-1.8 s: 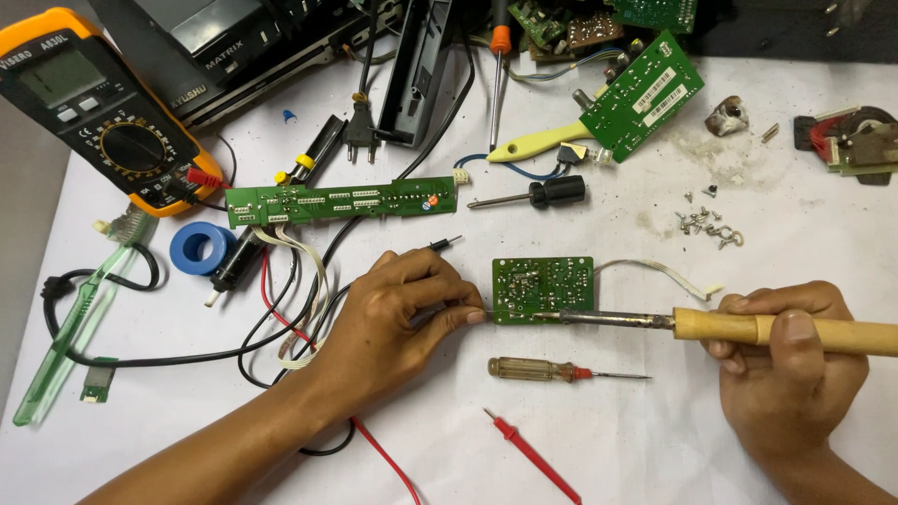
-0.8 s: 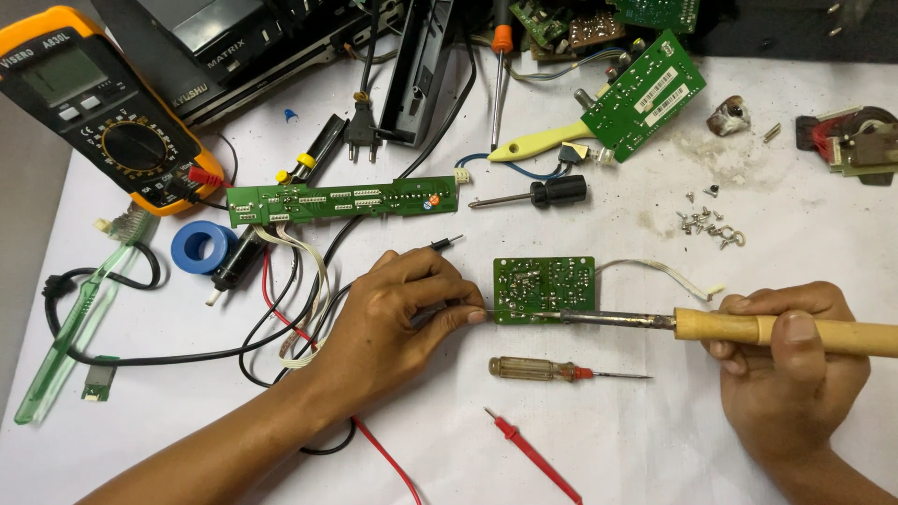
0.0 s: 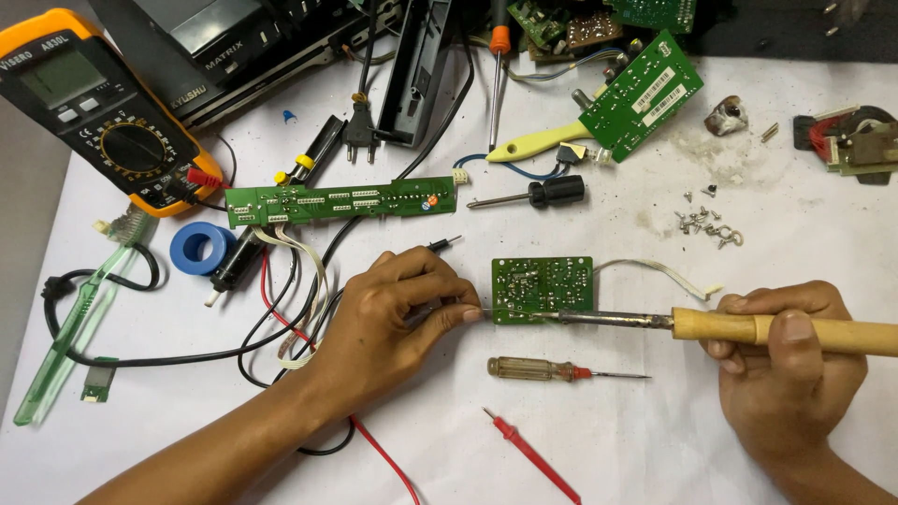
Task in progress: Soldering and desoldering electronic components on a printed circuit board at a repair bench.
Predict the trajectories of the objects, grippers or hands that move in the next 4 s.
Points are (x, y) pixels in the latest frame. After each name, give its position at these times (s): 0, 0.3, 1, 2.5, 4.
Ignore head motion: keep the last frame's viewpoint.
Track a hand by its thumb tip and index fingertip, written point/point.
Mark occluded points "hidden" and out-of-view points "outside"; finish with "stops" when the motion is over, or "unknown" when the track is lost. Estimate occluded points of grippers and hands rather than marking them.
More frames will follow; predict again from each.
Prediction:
wooden-handled soldering iron: (707, 325) (707, 325) (725, 321) (710, 333) (754, 307)
thin solder wire: (492, 310) (492, 310) (488, 304) (486, 291) (486, 291)
right hand: (783, 314)/(756, 317) (783, 314)/(756, 317) (809, 308)/(768, 318) (788, 322)/(762, 328) (850, 290)/(799, 302)

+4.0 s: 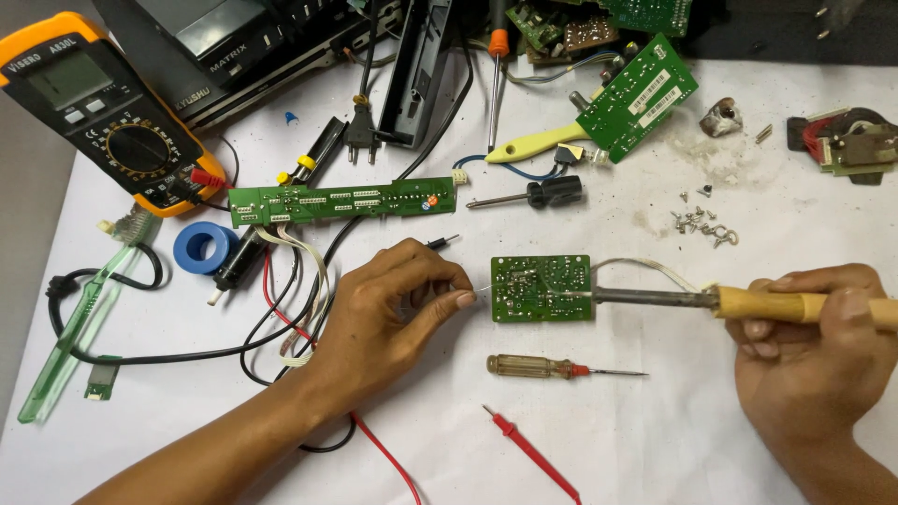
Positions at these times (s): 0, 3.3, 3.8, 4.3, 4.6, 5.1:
wooden-handled soldering iron: (749, 304) hidden hidden outside outside outside
thin solder wire: (485, 289) (479, 287) (473, 271) (470, 270) (473, 273) (477, 275)
left hand: (473, 297)/(466, 292) (454, 290)/(441, 289) (442, 277)/(442, 279) (448, 280)/(445, 276) (451, 288)/(448, 278) (455, 288)/(452, 278)

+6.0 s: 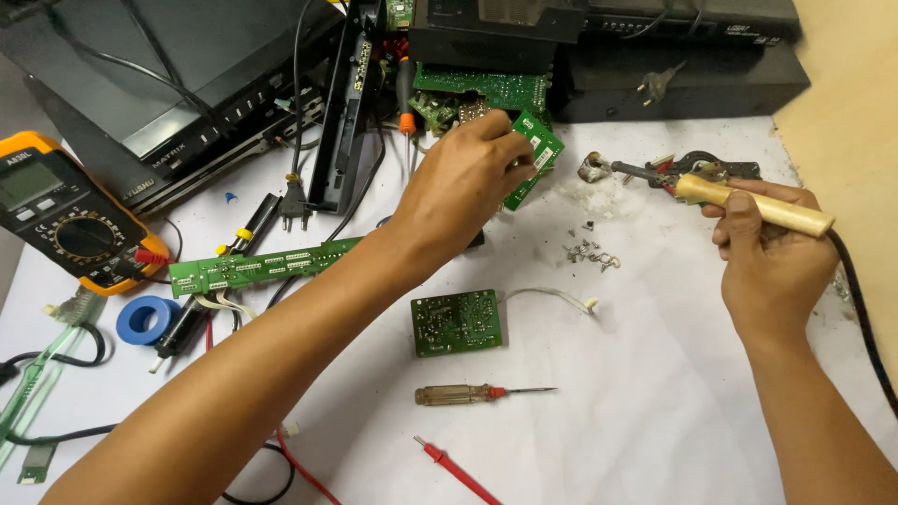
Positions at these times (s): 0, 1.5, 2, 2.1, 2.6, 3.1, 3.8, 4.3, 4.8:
wooden-handled soldering iron: (702, 191) (700, 191) (699, 191) (701, 191) (706, 190) (703, 190) (712, 189) (747, 164) (835, 181)
left hand: (528, 163)/(519, 165) (568, 142)/(561, 154) (536, 143)/(555, 161) (539, 142)/(557, 163) (539, 144)/(559, 168) (530, 145)/(555, 162) (530, 149)/(552, 167) (520, 135)/(513, 132) (541, 166)/(543, 174)
right hand: (739, 187)/(737, 190) (735, 187)/(738, 190) (734, 188)/(738, 191) (736, 188)/(738, 190) (745, 185)/(745, 189) (743, 188)/(744, 190) (755, 186)/(752, 192) (732, 204)/(734, 195) (778, 229)/(771, 224)

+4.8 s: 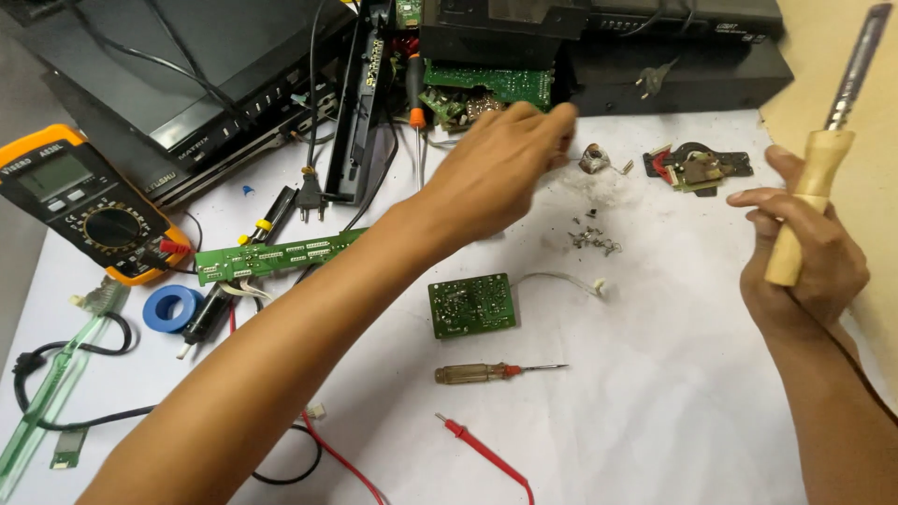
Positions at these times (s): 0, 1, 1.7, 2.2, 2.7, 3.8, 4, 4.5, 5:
wooden-handled soldering iron: (822, 160) (828, 161) (807, 183) (700, 235) (666, 249) (650, 249) stops
thin solder wire: hidden hidden hidden (491, 215) (505, 220) stops
left hand: (552, 154)/(554, 161) (579, 163)/(618, 168) (521, 199)/(572, 194) (477, 227)/(473, 213) (494, 225)/(488, 219) (495, 224)/(491, 221) (493, 224)/(492, 219) stops
right hand: (773, 205)/(766, 201) (788, 211)/(794, 197) (792, 232)/(795, 203) (787, 242)/(731, 234) (715, 254)/(702, 248) (692, 260)/(685, 246) (690, 260)/(683, 246) (687, 262)/(681, 244) (686, 262)/(673, 245)

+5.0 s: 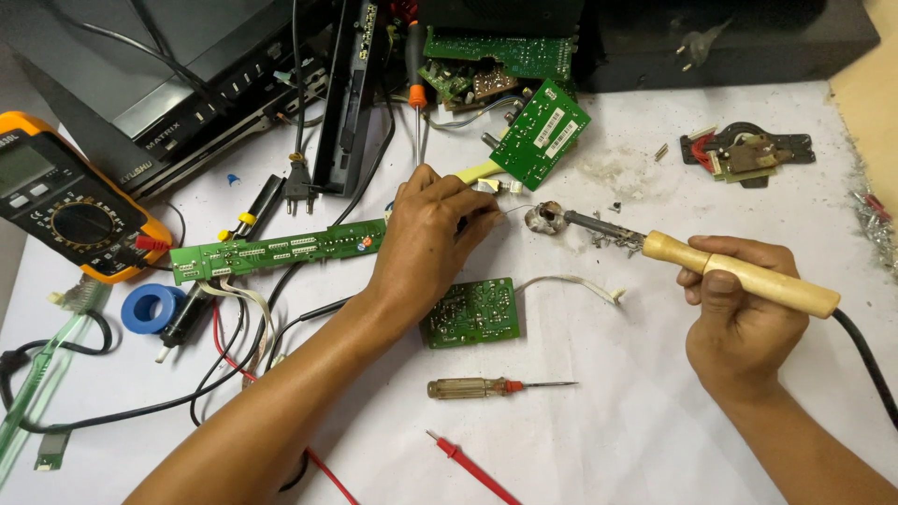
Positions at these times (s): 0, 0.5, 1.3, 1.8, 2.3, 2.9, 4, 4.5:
right hand: (725, 273)/(710, 248) (722, 274)/(707, 248) (723, 278)/(708, 249) (742, 273)/(731, 248) (740, 273)/(731, 245) (735, 274)/(723, 249) (733, 269)/(718, 248) (745, 274)/(730, 250)

